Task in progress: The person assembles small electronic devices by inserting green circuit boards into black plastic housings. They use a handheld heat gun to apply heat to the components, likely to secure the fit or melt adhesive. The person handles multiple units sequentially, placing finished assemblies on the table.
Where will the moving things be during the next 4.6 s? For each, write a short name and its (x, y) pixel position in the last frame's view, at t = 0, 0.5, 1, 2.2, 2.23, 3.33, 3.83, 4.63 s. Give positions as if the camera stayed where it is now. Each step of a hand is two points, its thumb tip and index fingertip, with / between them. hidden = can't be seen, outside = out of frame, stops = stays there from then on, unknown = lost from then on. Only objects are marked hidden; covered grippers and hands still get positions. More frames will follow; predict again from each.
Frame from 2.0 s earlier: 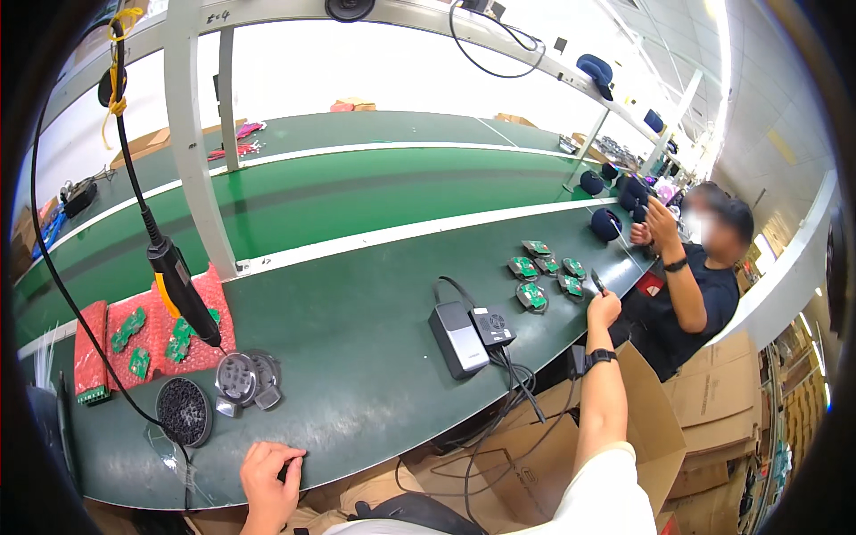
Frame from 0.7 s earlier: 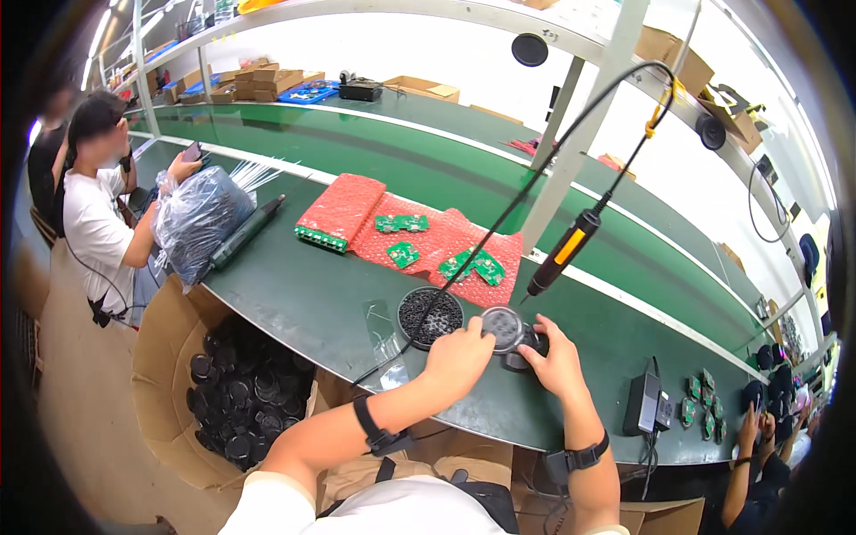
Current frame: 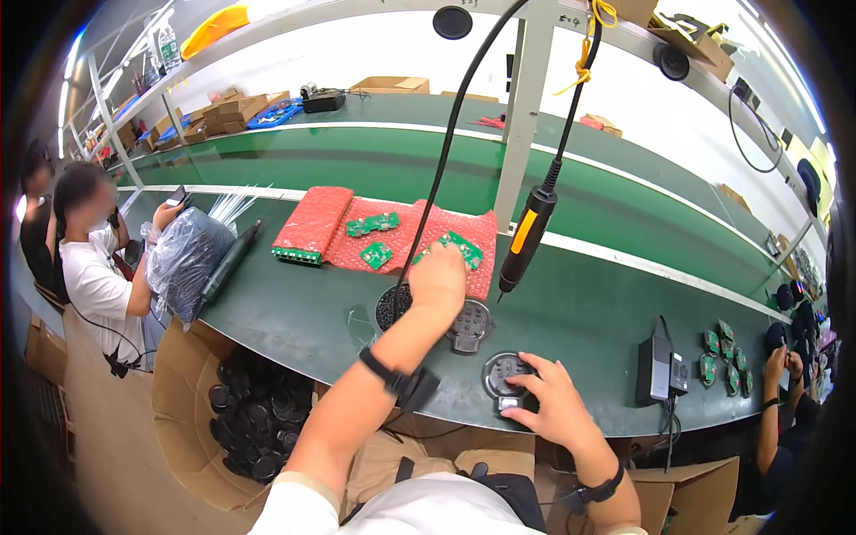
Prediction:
round black plastic housing: (507, 379) (503, 386) (497, 397) (498, 390) (498, 390) (507, 402) stops
small green circuit board: (431, 254) (459, 278) (499, 383) (501, 390) (501, 390) hidden hidden hidden
left hand: (464, 273)/(448, 264) (454, 285)/(443, 277) (483, 376)/(485, 368) (476, 430)/(497, 390) (476, 429)/(497, 391) (491, 409)/(501, 383) (494, 415)/(501, 390) (489, 410)/(495, 392)
right hand: (505, 415)/(513, 382) (502, 425)/(519, 380) (512, 388)/(514, 367) (514, 399)/(517, 372) (515, 400)/(517, 372) (508, 409)/(515, 394) stops

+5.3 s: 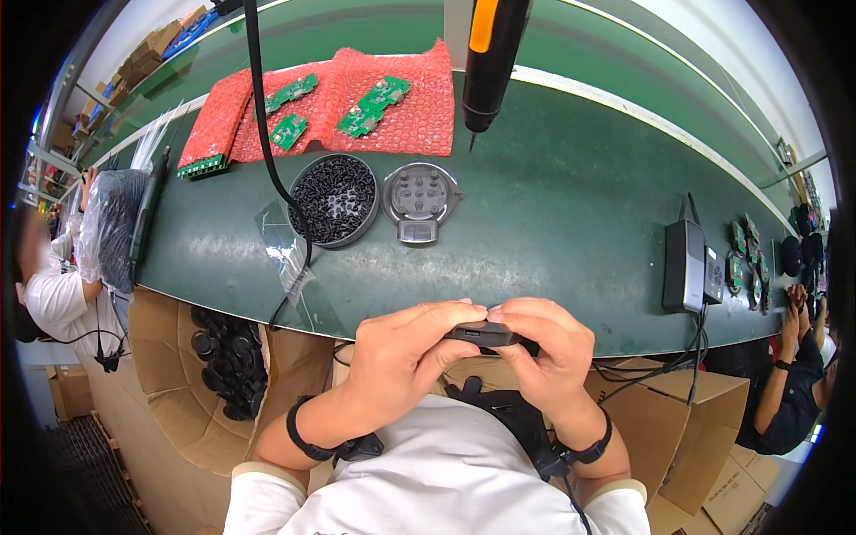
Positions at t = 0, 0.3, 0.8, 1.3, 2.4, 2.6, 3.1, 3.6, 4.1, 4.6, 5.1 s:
round black plastic housing: (483, 334) (485, 339) (470, 304) stops
black and yellow electric screwdriver: (495, 40) (495, 40) (495, 40) (495, 40) (568, 123) (574, 129) (576, 135) (585, 146) (631, 211) (613, 225) (598, 222)
round dish of black screws: (333, 199) (333, 199) (333, 199) (333, 199) (332, 195) (333, 195) (363, 194) (375, 205) stops
left hand: (474, 348)/(478, 310) (477, 352)/(482, 316) (471, 373)/(471, 325) (469, 373)/(473, 330) (379, 216)/(340, 160) (381, 212)/(356, 155) (407, 218)/(375, 158) (400, 189)/(396, 179) (451, 295)/(450, 283) (456, 302)/(452, 286) (464, 303)/(467, 271)
right hand: (491, 334)/(496, 315) (497, 333)/(495, 315) (496, 326)/(490, 295) (486, 316)/(482, 285) (481, 137)/(505, 94) (492, 144)/(512, 102) (494, 155)/(511, 116) (523, 183)/(515, 116) (516, 206)/(533, 183) (479, 233)/(513, 194) (478, 217)/(503, 191)

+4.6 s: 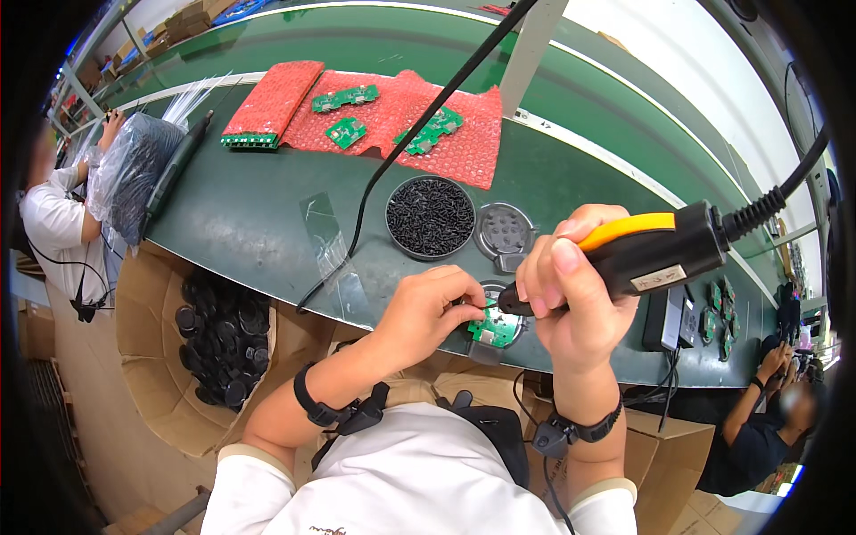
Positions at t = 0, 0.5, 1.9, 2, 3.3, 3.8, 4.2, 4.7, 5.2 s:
round black plastic housing: (494, 318) (494, 321) (491, 320) (491, 319) (700, 312) (713, 330) (704, 316) hidden hidden
small green circuit board: (495, 325) (496, 323) (494, 321) (494, 320) (704, 310) (715, 326) (704, 313) hidden hidden
black and yellow electric screwdriver: (629, 257) (613, 256) (577, 250) (575, 249) (614, 132) stops
left hand: (478, 313)/(477, 299) (483, 317)/(492, 289) (491, 324)/(498, 281) (491, 323)/(498, 281) (479, 337)/(494, 302) (471, 325)/(481, 315) (459, 303)/(467, 295) (316, 126)/(304, 123) (367, 146)/(351, 122)
right hand: (546, 248)/(572, 226) (537, 239)/(557, 224) (512, 245)/(536, 243) (509, 248)/(534, 244) (701, 327)/(709, 318) (717, 324)/(716, 328) (708, 327)/(719, 329) (700, 302)/(703, 296) (504, 284)/(519, 244)

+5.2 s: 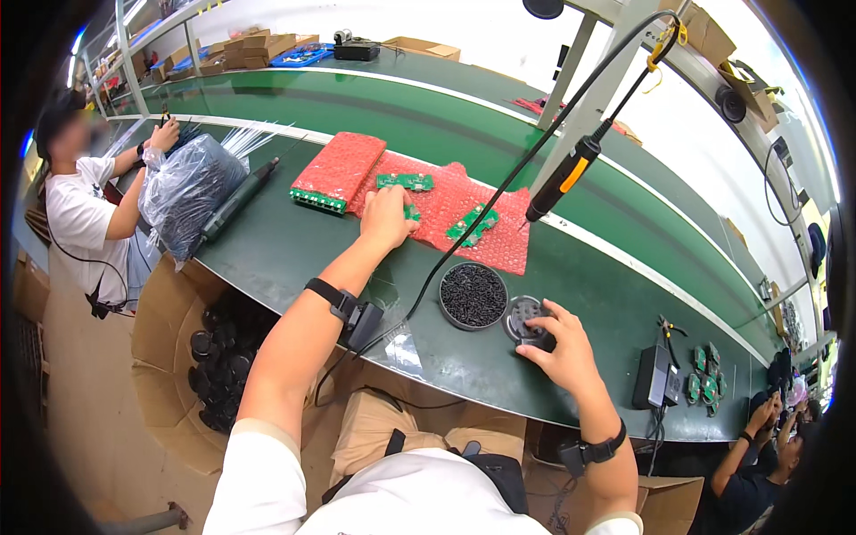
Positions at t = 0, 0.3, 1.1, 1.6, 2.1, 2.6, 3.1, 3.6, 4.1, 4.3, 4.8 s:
round black plastic housing: (530, 321) (517, 366) (520, 372) (523, 373) (524, 376) (528, 379) (529, 387) (528, 380) (515, 375) stops
small green circuit board: (408, 214) (386, 217) (546, 362) (529, 375) (526, 374) (527, 373) (528, 372) (529, 371) (515, 379) stops
left hand: (412, 226)/(402, 203) (397, 231)/(375, 197) (500, 417)/(509, 379) (506, 396)/(522, 359) (499, 405)/(513, 377) (508, 391)/(518, 367) (516, 401)/(523, 374) (505, 393)/(521, 371) (494, 426)/(510, 389) stops
right hand: (521, 353)/(534, 322) (516, 404)/(531, 377) (547, 373)/(555, 344) (527, 377)/(532, 357) (529, 394)/(536, 367) (526, 394)/(529, 370) (527, 397)/(529, 376) (528, 393)/(527, 373) (516, 391)/(522, 372) stops

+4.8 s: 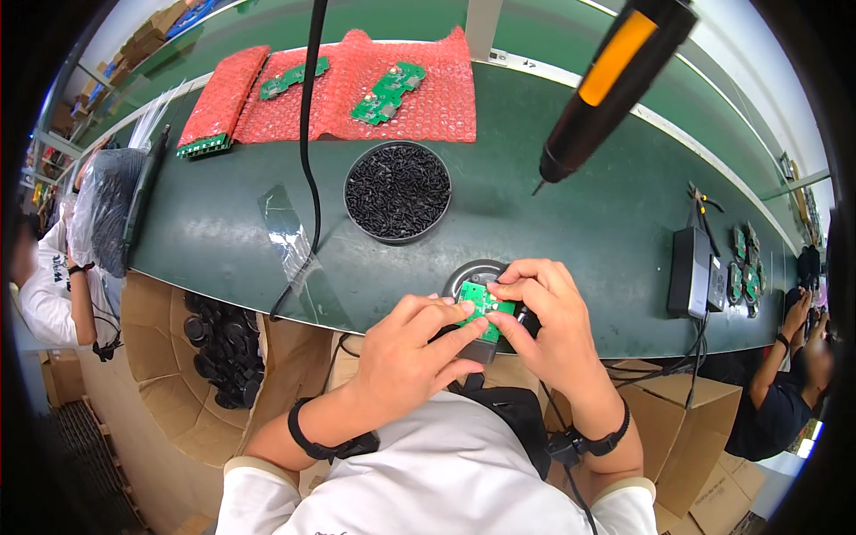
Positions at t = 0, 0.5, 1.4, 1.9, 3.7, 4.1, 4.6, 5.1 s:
round black plastic housing: (480, 304) (480, 312) (480, 312) (480, 312) (477, 311) (477, 309) (484, 310) (614, 288)
small green circuit board: (484, 309) (482, 316) (482, 316) (482, 316) (485, 312) (483, 309) (486, 309) (616, 285)
black and yellow electric screwdriver: (615, 83) (615, 83) (642, 178) (632, 215) (608, 245) (583, 289) (614, 183) (574, 96)
left hand: (475, 371)/(484, 321) (396, 201)/(391, 192) (446, 260)/(447, 246) (470, 298)/(471, 272) (483, 306)/(482, 263) (480, 313)/(479, 268) (479, 329)/(482, 268) (532, 364)/(560, 298)
right hand: (495, 316)/(500, 291) (494, 189)/(526, 129) (578, 192)/(552, 144) (484, 246)/(519, 200) (469, 245)/(502, 215) (440, 272)/(487, 243) (500, 190)/(526, 142) (632, 286)/(657, 240)

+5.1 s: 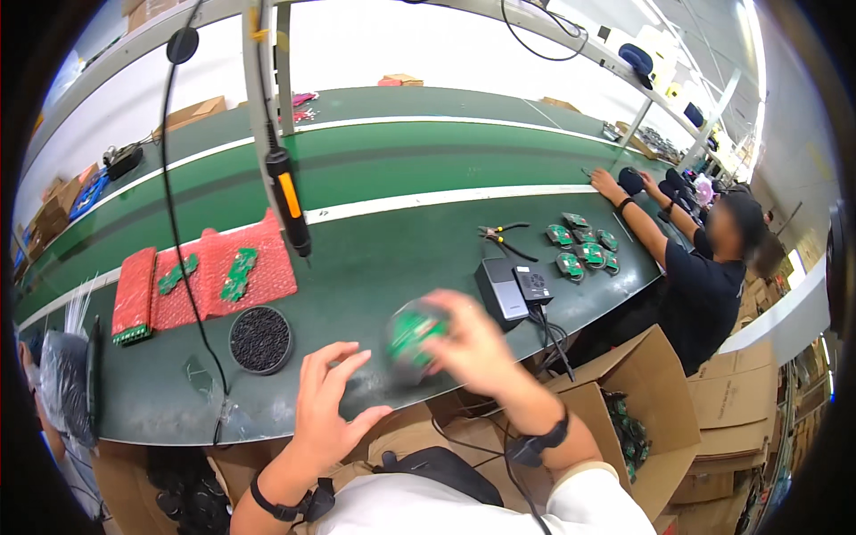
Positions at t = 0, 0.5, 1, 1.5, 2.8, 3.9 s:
round black plastic housing: (417, 340) (618, 249) hidden hidden hidden hidden
small green circuit board: (417, 337) (616, 247) hidden hidden hidden hidden
left hand: (385, 413)/(366, 362) (368, 392)/(368, 381) (207, 386)/(205, 384) (231, 415)/(229, 414) (279, 520)/(278, 510) (140, 360)/(128, 362)
right hand: (440, 332)/(448, 290) (611, 239)/(621, 235) (481, 281)/(484, 280) (322, 388)/(324, 382) (296, 448)/(294, 442) (173, 363)/(176, 328)

